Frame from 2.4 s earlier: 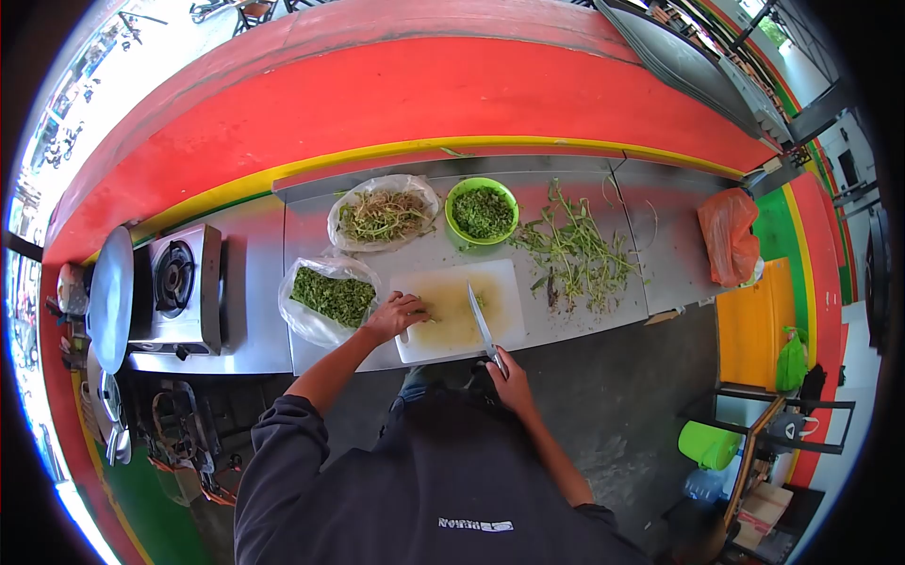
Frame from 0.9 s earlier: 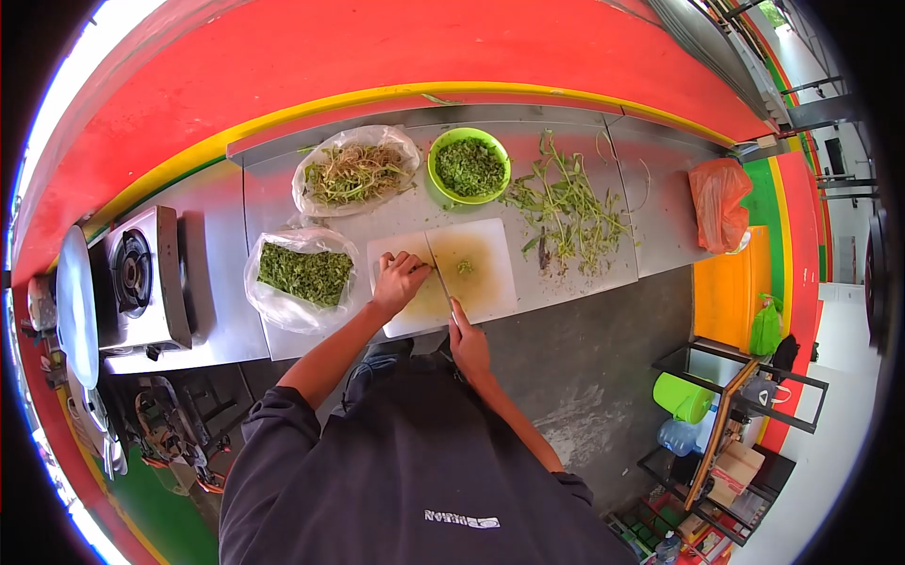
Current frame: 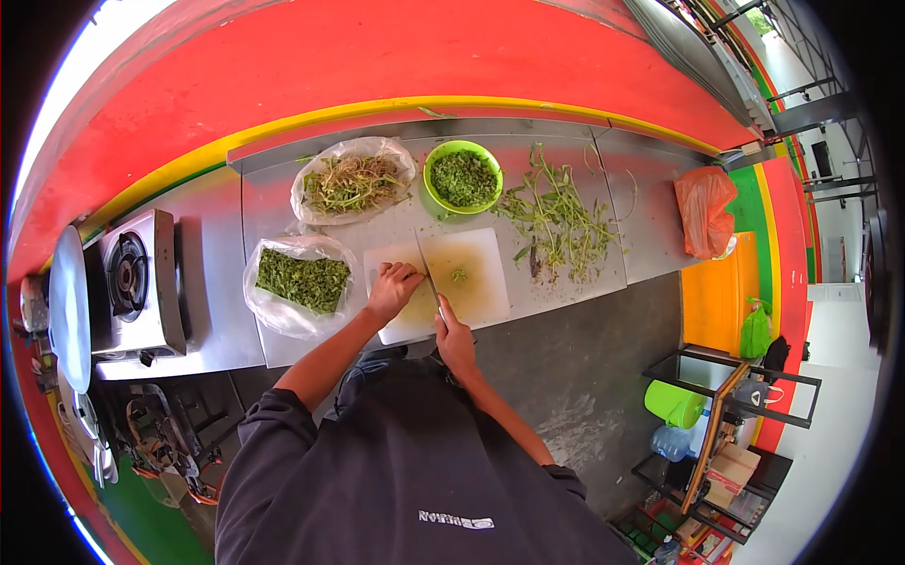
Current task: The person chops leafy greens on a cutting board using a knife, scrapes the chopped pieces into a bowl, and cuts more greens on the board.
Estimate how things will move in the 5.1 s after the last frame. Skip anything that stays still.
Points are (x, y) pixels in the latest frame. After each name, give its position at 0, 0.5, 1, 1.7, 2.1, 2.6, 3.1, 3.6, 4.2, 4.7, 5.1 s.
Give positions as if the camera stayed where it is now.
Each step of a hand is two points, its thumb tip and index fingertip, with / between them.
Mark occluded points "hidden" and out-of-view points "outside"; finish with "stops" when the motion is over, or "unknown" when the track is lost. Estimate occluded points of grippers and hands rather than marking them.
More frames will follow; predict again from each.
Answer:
kitchen knife: (431, 284) (427, 279) (427, 275) (422, 277) (429, 284) (424, 279) (420, 273) (420, 274) (415, 269) (415, 273) (422, 281)
right hand: (437, 312)/(443, 290) (434, 309)/(438, 288) (433, 307)/(437, 286) (430, 306)/(435, 285) (436, 316)/(441, 296) (432, 307)/(436, 288) (427, 302)/(432, 282) (425, 304)/(431, 283) (423, 299)/(428, 279) (420, 299)/(428, 281) (426, 304)/(435, 305)

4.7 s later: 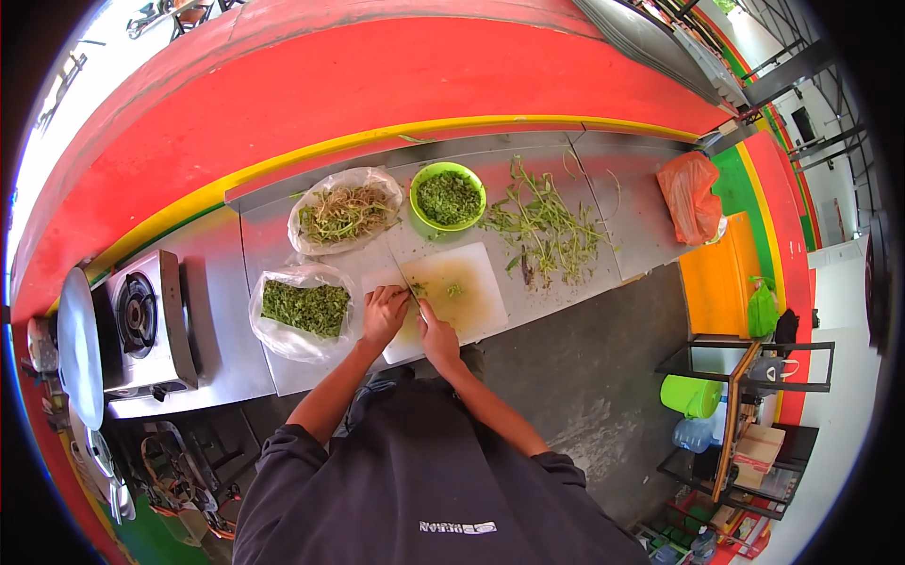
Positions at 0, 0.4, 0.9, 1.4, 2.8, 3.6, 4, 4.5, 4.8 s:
kitchen knife: (412, 292) (419, 299) (412, 296) (409, 292) (409, 303) (412, 310) (431, 314) (440, 314) (471, 310)
left hand: (406, 299)/(408, 291) (406, 297)/(408, 289) (403, 298)/(405, 291) (402, 299)/(404, 292) (396, 302)/(395, 295) (393, 316)/(394, 302) (401, 320)/(399, 296) (432, 310)/(423, 274) (393, 306)/(377, 283)
right hand: (419, 316)/(424, 299) (425, 321)/(434, 321) (421, 318)/(433, 325) (419, 313)/(431, 321) (415, 324)/(427, 332) (417, 331)/(428, 340) (436, 336)/(446, 348) (450, 339)/(457, 349) (469, 334)/(474, 345)

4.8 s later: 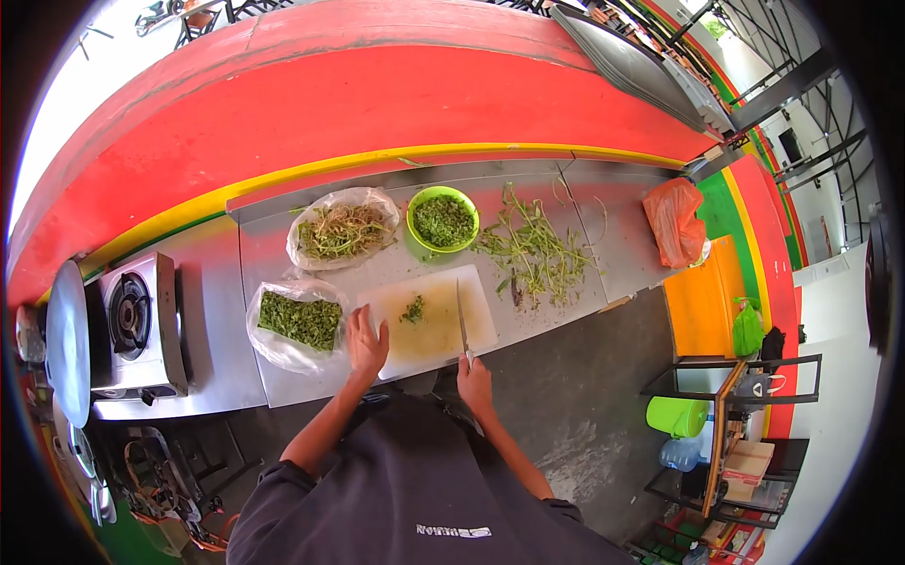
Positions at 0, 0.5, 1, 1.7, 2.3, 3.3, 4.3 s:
kitchen knife: (462, 329) (465, 332) (471, 328) (421, 299) (460, 234) (441, 278) (487, 253)
white cutting board: (428, 321) (429, 322) (424, 322) (403, 278) (407, 277) (409, 277) (407, 298)
small bunch of green leaves: (413, 311) (413, 311) (413, 311) (392, 255) hidden hidden hidden
small pile of chopped stems: (417, 307) (417, 307) (417, 307) (413, 220) hidden hidden hidden
left hand: (388, 322)/(373, 300) (368, 325)/(355, 324) (374, 308)/(378, 326) (348, 267)/(360, 283) (354, 266)/(364, 283) (351, 267)/(363, 283) (343, 294)/(348, 310)
right hand: (461, 352)/(465, 363) (465, 357)/(468, 368) (482, 355)/(483, 360) (458, 309)/(456, 302) (480, 249)/(480, 253) (479, 281)/(475, 282) (500, 284)/(498, 289)

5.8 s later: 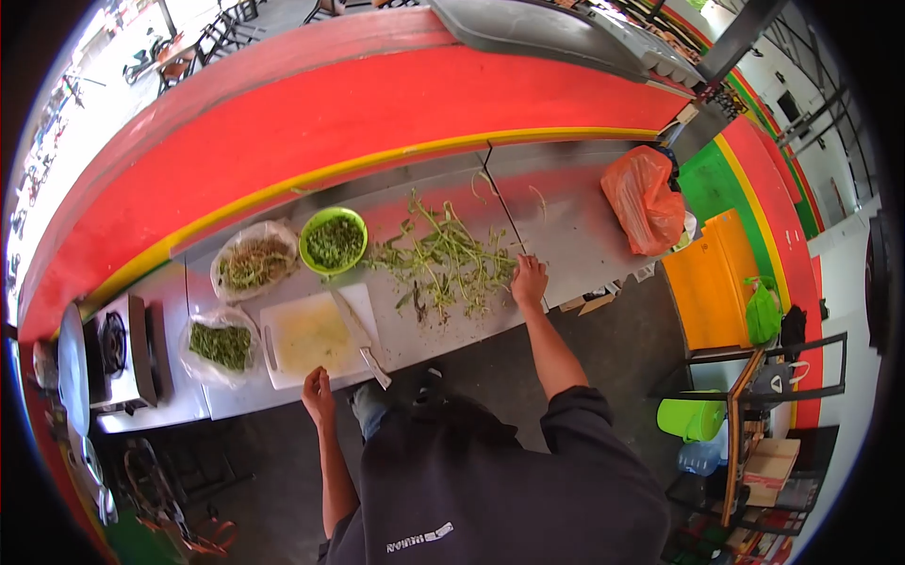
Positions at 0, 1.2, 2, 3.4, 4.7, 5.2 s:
kitchen knife: (362, 340) (362, 340) (362, 340) (337, 365) (355, 364) (372, 355)
leafy green stalk: (498, 263) (488, 243) (304, 351) (289, 348) (294, 365) (296, 364)
left hand: (321, 367)/(319, 363) (363, 343)/(362, 338) (354, 343)/(353, 336) (312, 333)/(316, 328) (235, 268)/(233, 264) (325, 335)/(322, 327)
right hand: (517, 261)/(519, 255) (499, 250)/(497, 251) (366, 340)/(362, 343) (340, 393)/(347, 375) (358, 394)/(367, 381) (370, 387)/(379, 373)

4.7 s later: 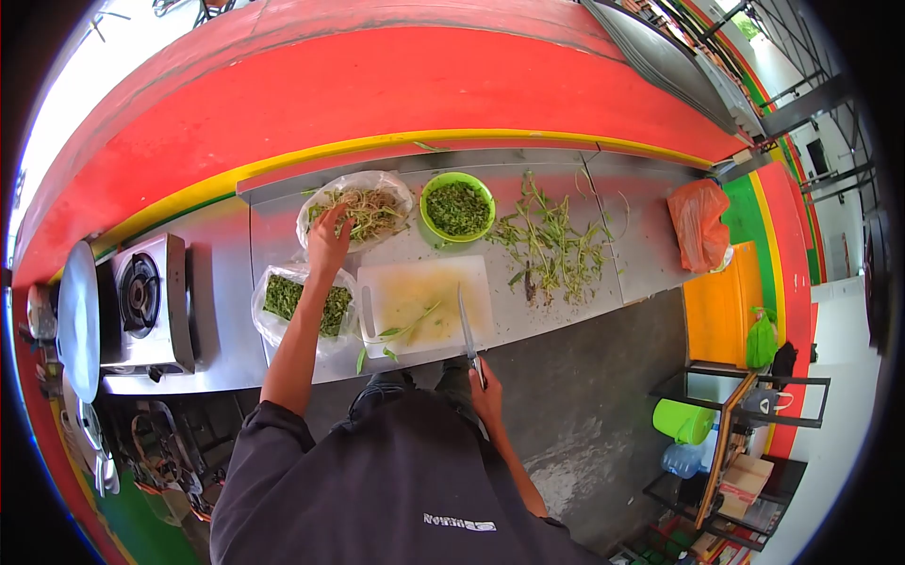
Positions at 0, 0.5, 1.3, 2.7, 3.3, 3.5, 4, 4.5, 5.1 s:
kitchen knife: (468, 336) (488, 329) (486, 334) (446, 356) (441, 359) (441, 360) (446, 357) (440, 350) (438, 352)
leafy green stalk: (397, 333) (393, 331) (408, 294) (428, 294) (427, 295) (427, 295) (425, 286) stops
left hand: (353, 219)/(351, 214) (440, 304)/(435, 295) (400, 318)/(397, 316) (416, 333)/(416, 330) (416, 332)/(415, 327) (416, 331)/(415, 327) (407, 328)/(404, 323) stops
right hand: (473, 367)/(479, 354) (488, 360)/(494, 347) (485, 366)/(491, 354) (455, 386)/(452, 374) (457, 388)/(451, 379) (457, 388)/(452, 381) (460, 389)/(455, 380) (454, 382)/(449, 373) (453, 382)/(447, 374)

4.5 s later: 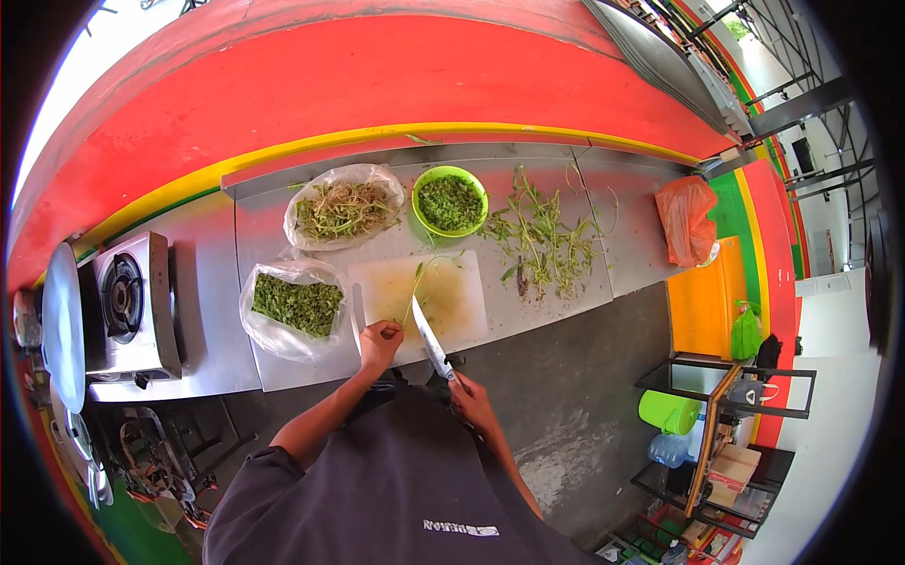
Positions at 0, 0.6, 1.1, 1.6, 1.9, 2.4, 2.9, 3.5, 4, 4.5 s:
right hand: (450, 380)/(444, 371) (449, 380)/(442, 371) (451, 380)/(444, 380) (454, 381)/(448, 383) (451, 380)/(447, 375) (462, 375)/(455, 368) (461, 368)/(453, 364) (465, 360)/(460, 357) (466, 358)/(461, 353) (471, 378)/(462, 373)

